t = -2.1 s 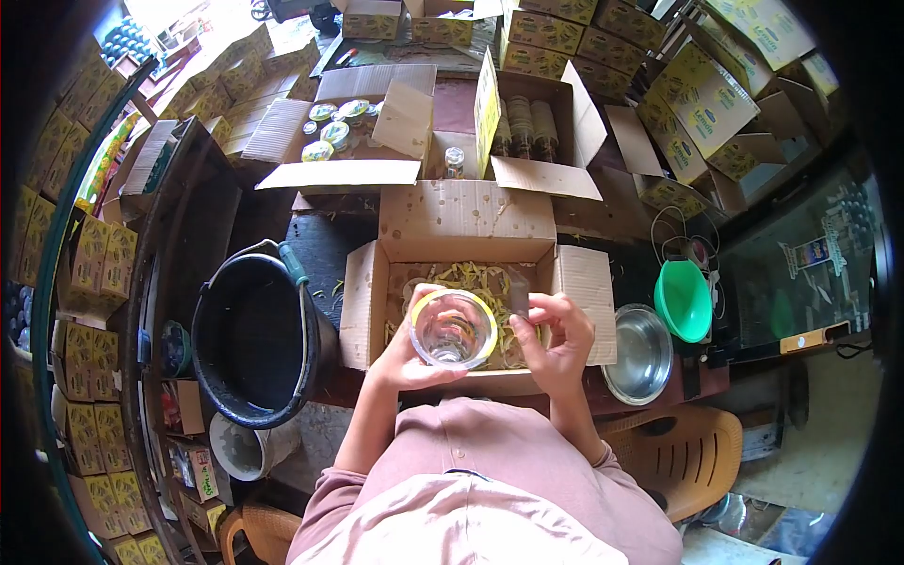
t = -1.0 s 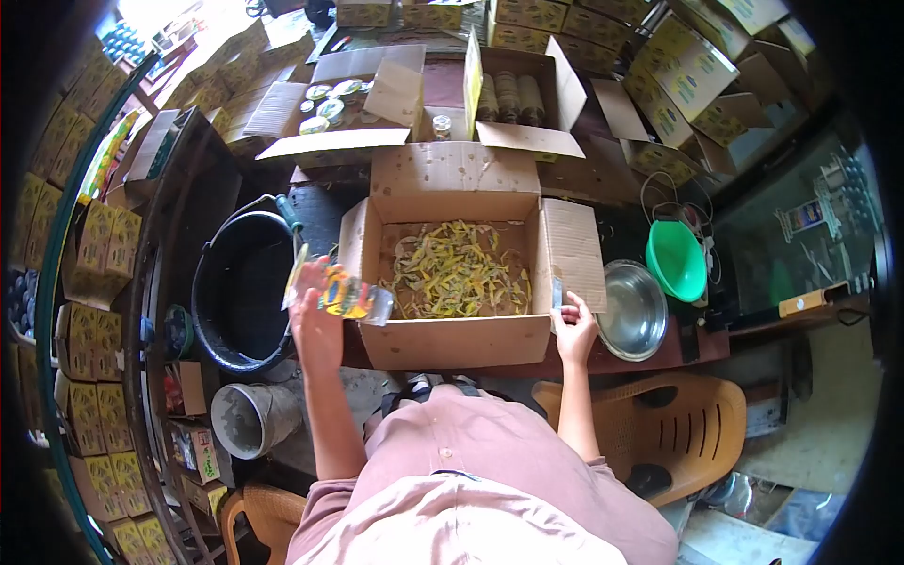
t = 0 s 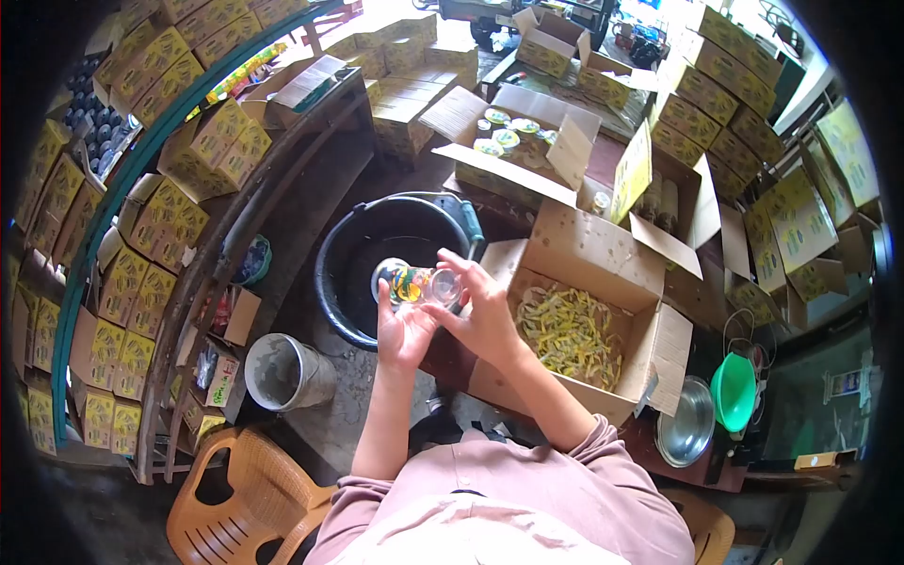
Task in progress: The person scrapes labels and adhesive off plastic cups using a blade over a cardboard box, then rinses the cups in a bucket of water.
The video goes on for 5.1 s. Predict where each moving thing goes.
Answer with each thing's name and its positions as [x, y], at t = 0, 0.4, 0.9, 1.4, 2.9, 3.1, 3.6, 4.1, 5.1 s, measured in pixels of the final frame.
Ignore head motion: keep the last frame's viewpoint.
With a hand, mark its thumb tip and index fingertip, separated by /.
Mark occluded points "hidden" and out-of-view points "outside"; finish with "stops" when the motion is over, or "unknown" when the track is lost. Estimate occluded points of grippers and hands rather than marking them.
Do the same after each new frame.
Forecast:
empty printed plastic cup: [417, 285] [399, 275] [449, 210] [609, 185] [622, 176] [643, 179] [609, 240] [612, 248] [608, 251]
stack of printed plastic cups: [600, 203] [600, 203] [600, 203] [600, 203] [612, 169] [625, 163] [588, 222] [587, 245] [591, 244]
left hand: [375, 281]/[424, 266] [384, 314]/[345, 268] [367, 305]/[330, 287] [368, 297]/[341, 281] [380, 284]/[357, 268] [400, 260]/[378, 242] [572, 231]/[557, 204] [541, 250]/[553, 247] [561, 261]/[570, 250]
right hand: [430, 310]/[445, 254] [400, 290]/[398, 251] [469, 221]/[482, 188] [607, 177]/[620, 168] [621, 185]/[632, 174] [636, 191]/[648, 174] [597, 266]/[632, 216] [575, 236]/[602, 220] [654, 256]/[636, 231]

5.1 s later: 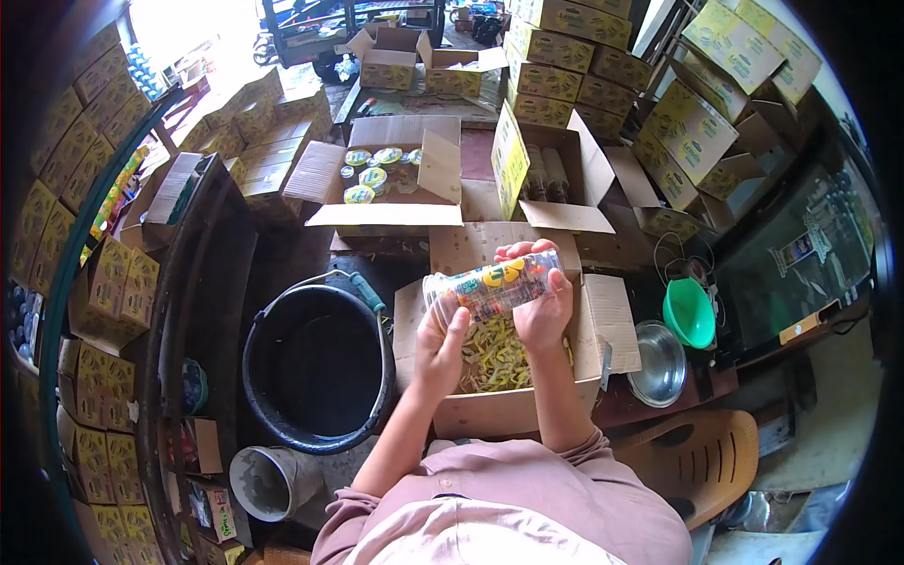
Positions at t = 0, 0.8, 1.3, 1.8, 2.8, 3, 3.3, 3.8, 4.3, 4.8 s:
empty printed plastic cup: [508, 282] [527, 316] [520, 325] [511, 329] [502, 185] [488, 200] hidden hidden hidden hidden
stack of printed plastic cups: [487, 290] [507, 326] [505, 341] [494, 343] [494, 188] [485, 209] stops
sealed cup with yellow lemon lid: [359, 195] [359, 195] [359, 195] [359, 195] [359, 195] [359, 195] [359, 195] [357, 200] [365, 153] [433, 360]
left hand: [465, 314]/[470, 295] [492, 403]/[508, 350] [487, 406]/[502, 362] [473, 409]/[493, 361] [308, 375]/[274, 353] [294, 400]/[264, 385] [292, 409]/[269, 400] [296, 392]/[286, 389] [302, 405]/[282, 396] [465, 382]/[419, 320]
right hand: [559, 271]/[531, 249] [571, 303]/[545, 282] [561, 299]/[532, 284] [541, 308]/[525, 281] [498, 184]/[512, 172] [479, 200]/[491, 186] [469, 178]/[481, 164] [367, 201]/[345, 193] [373, 143]/[358, 119] [436, 385]/[444, 322]

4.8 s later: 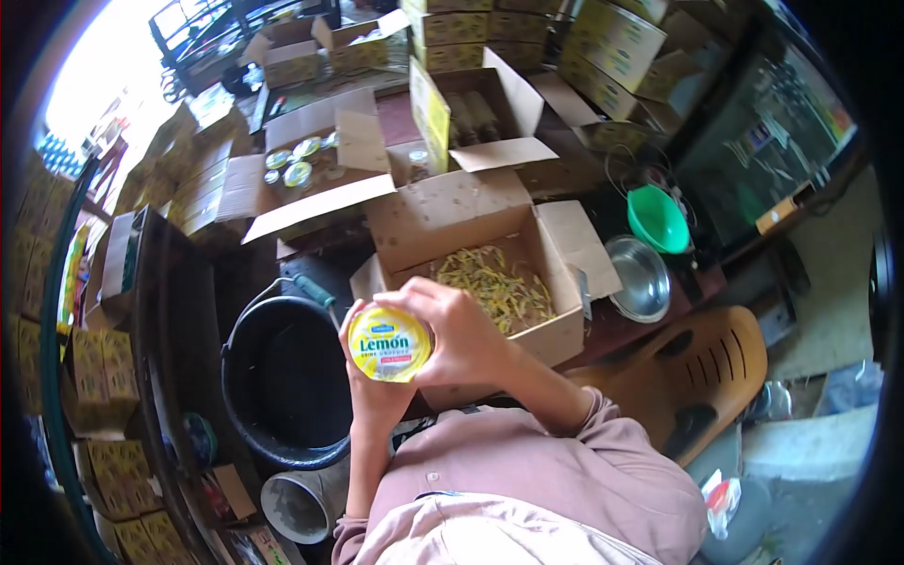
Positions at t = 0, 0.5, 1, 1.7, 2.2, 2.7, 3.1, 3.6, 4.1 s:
metal blade: [583, 292] [583, 291] [637, 290] [616, 282] [630, 279] [649, 286] [622, 281] [650, 289] [662, 263]
sealed cup with yellow lemon lid: [388, 343] [390, 357] [266, 417] [273, 418] [271, 414] [278, 413] stops
left hand: [430, 356]/[362, 305] [417, 357]/[373, 328] [275, 401]/[237, 405] [272, 401]/[251, 405] [277, 398]/[252, 404] [282, 395]/[252, 403] stops
right hand: [396, 370]/[384, 301] [585, 298]/[593, 302] [635, 299]/[639, 302] [620, 287]/[625, 288] [641, 285]/[637, 283] [652, 284]/[652, 285] [624, 288]/[626, 291] [661, 285]/[658, 281] [664, 278]/[663, 270]

